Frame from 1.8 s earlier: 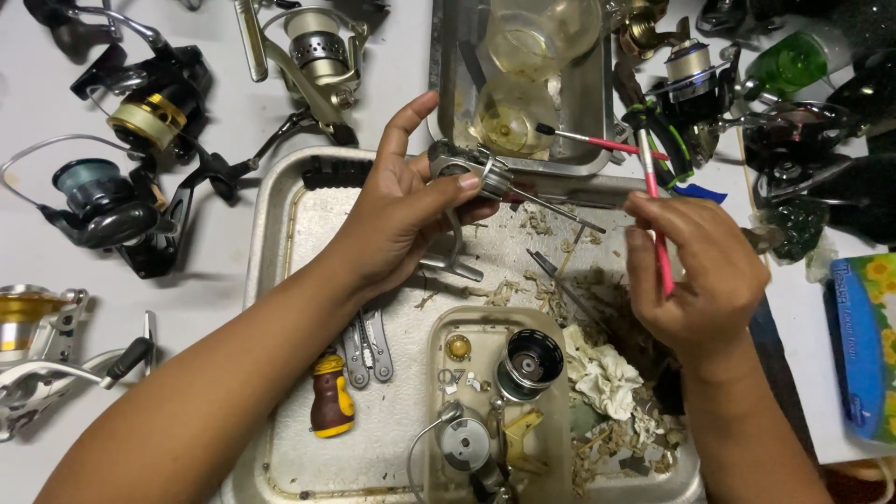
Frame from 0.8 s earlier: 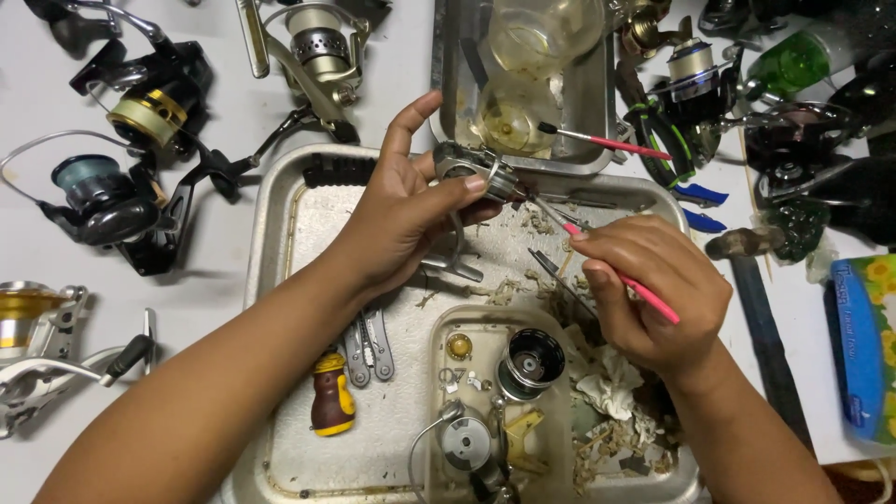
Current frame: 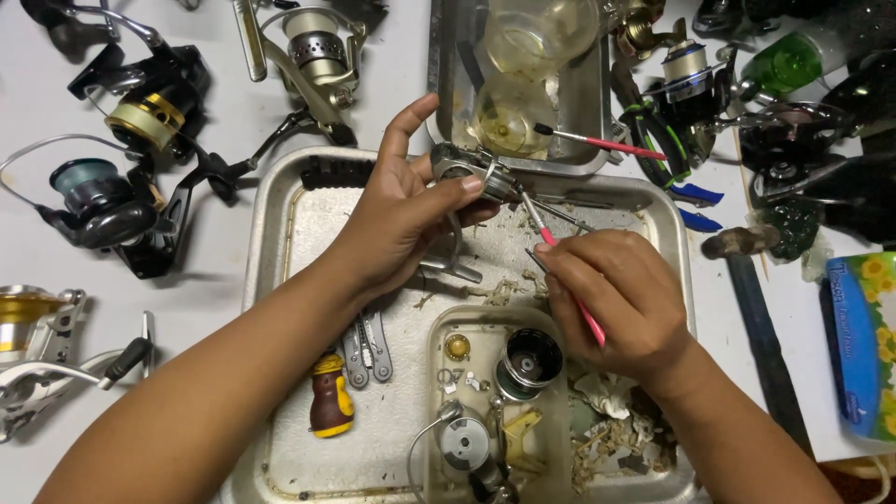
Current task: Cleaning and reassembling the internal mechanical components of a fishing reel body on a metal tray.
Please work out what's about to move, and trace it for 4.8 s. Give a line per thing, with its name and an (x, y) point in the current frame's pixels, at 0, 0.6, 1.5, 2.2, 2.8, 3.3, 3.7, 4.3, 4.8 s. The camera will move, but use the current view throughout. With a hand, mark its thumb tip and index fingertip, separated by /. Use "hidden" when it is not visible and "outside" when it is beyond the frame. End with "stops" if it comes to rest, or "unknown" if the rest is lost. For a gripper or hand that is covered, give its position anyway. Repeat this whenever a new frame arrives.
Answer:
silver fishing reel body with shaft: (476, 174) (476, 173) (478, 173) (475, 173) (472, 170) (460, 167) (446, 160) stops
pink-handled brush: (563, 269) (579, 280) (583, 283) (597, 281) (577, 277) (820, 312) (696, 329) (687, 325) (669, 317)
left hand: (475, 186)/(437, 99) (476, 188)/(436, 97) (478, 188)/(438, 96) (476, 188)/(433, 94) (474, 185)/(436, 95) (466, 184)/(428, 94) (450, 174)/(418, 97) stops
right hand: (557, 270)/(546, 253) (586, 296)/(564, 272) (594, 294)/(570, 279) (604, 289)/(579, 275) (580, 284)/(562, 270) (802, 309)/(793, 302) (676, 332)/(674, 317) (668, 326)/(668, 312) (653, 331)/(652, 313)

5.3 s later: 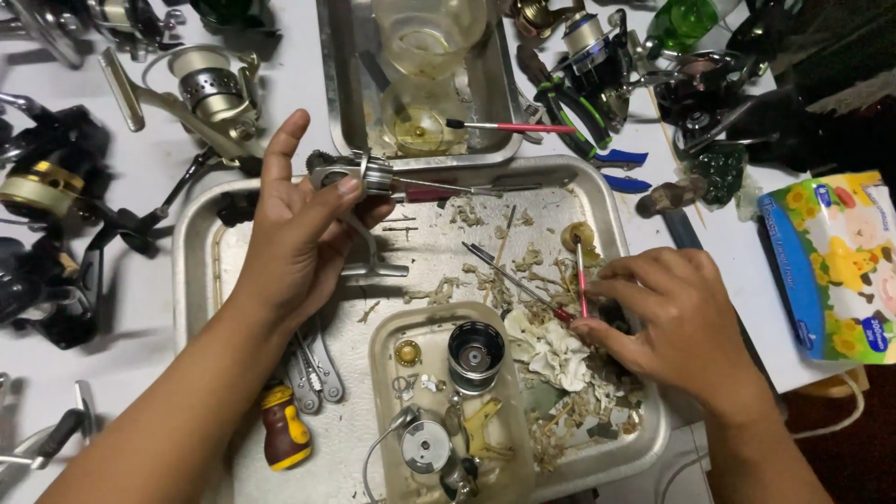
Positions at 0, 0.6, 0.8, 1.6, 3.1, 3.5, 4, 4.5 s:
silver fishing reel body with shaft: (353, 174) (361, 184) (369, 183) (401, 201) (422, 229) (421, 230) (422, 224) (429, 231)
pink-handled brush: (582, 288) hidden hidden (578, 327) stops
left hand: (358, 190)/(306, 115) (368, 202)/(309, 113) (371, 205)/(312, 105) (404, 235)/(378, 144) (422, 260)/(415, 194) (422, 262)/(415, 195) (420, 251)/(383, 189) (417, 254)/(392, 224)
right hand: (576, 329)/(591, 291) (502, 226)/(513, 188) (495, 216)/(498, 196) (520, 205)/(522, 202) (500, 226)/(494, 222) (498, 231)/(496, 225) stops

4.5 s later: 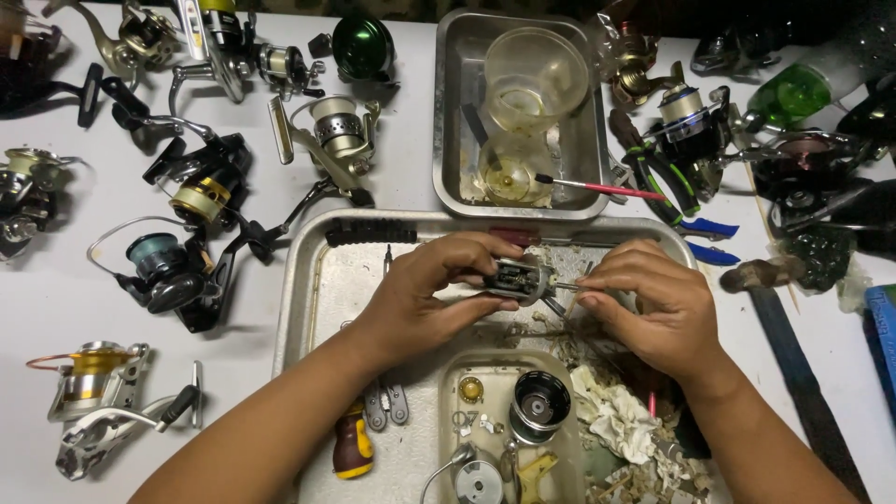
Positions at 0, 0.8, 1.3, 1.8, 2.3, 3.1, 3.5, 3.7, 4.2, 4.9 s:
left hand: (502, 300)/(486, 270) (512, 301)/(497, 274) (509, 301)/(488, 277) (507, 304)/(475, 283) (515, 309)/(486, 289) stops
right hand: (577, 289)/(578, 283) (580, 292)/(576, 291) (584, 291)/(572, 297) (583, 291)/(569, 302) (581, 295)/(570, 306) (574, 298)/(563, 298) (574, 300)/(566, 293) (575, 302)/(567, 295) (580, 300)/(570, 304) (574, 305)/(574, 298)

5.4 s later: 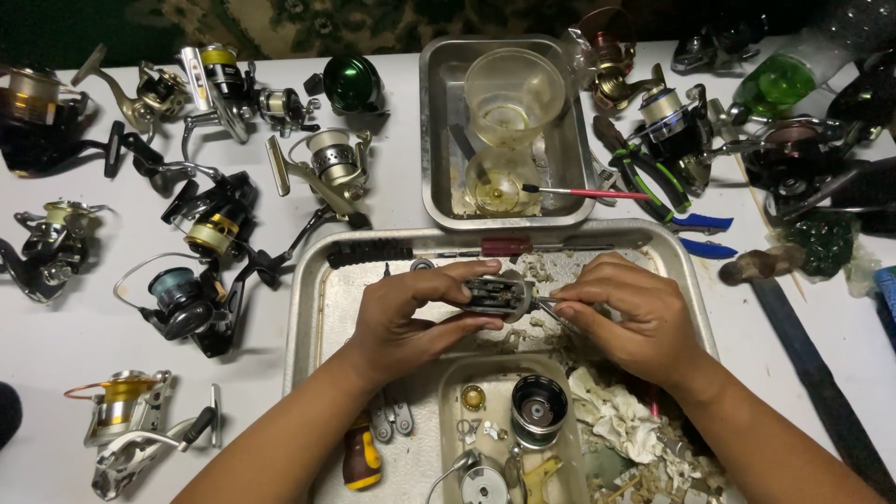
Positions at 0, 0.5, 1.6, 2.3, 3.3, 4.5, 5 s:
silver fishing reel body with shaft: (496, 295) (498, 297) (494, 291) (495, 282) (531, 282) (743, 245) (717, 272)
left hand: (492, 318)/(464, 298) (491, 320)/(466, 298) (488, 317)/(457, 293) (493, 298)/(458, 248) (500, 320)/(526, 315) (607, 418)/(612, 423) (606, 465)/(612, 448)
right hand: (555, 304)/(550, 301) (554, 303)/(547, 301) (551, 297)/(543, 289) (556, 285)/(548, 247) (561, 276)/(554, 251) (777, 261)/(778, 237) (750, 282)/(743, 255)

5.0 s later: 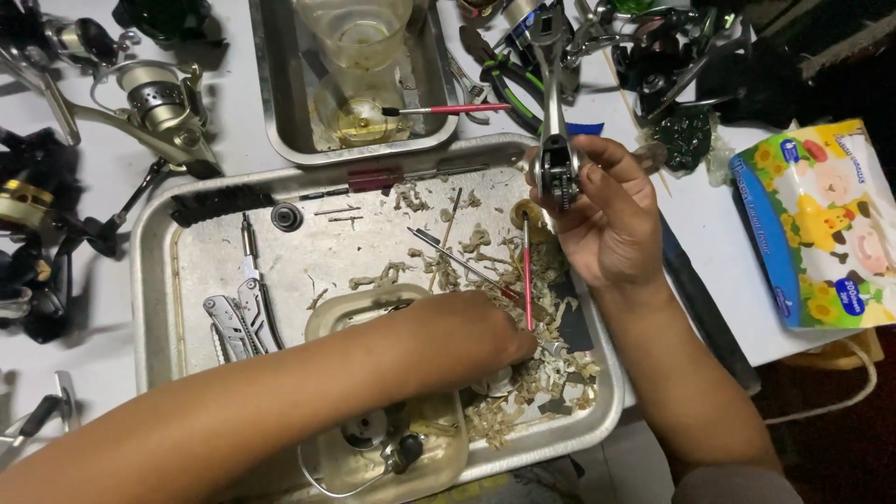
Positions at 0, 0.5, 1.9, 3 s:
silver fishing reel body with shaft: (557, 168) (558, 169) (398, 251) (342, 235)
left hand: (486, 374)/(491, 357) (503, 381)/(508, 378) (393, 317)/(385, 216) (368, 287)/(310, 183)
right hand: (584, 173)/(581, 147) (588, 174)/(581, 142) (434, 229)/(416, 189) (379, 210)/(364, 169)

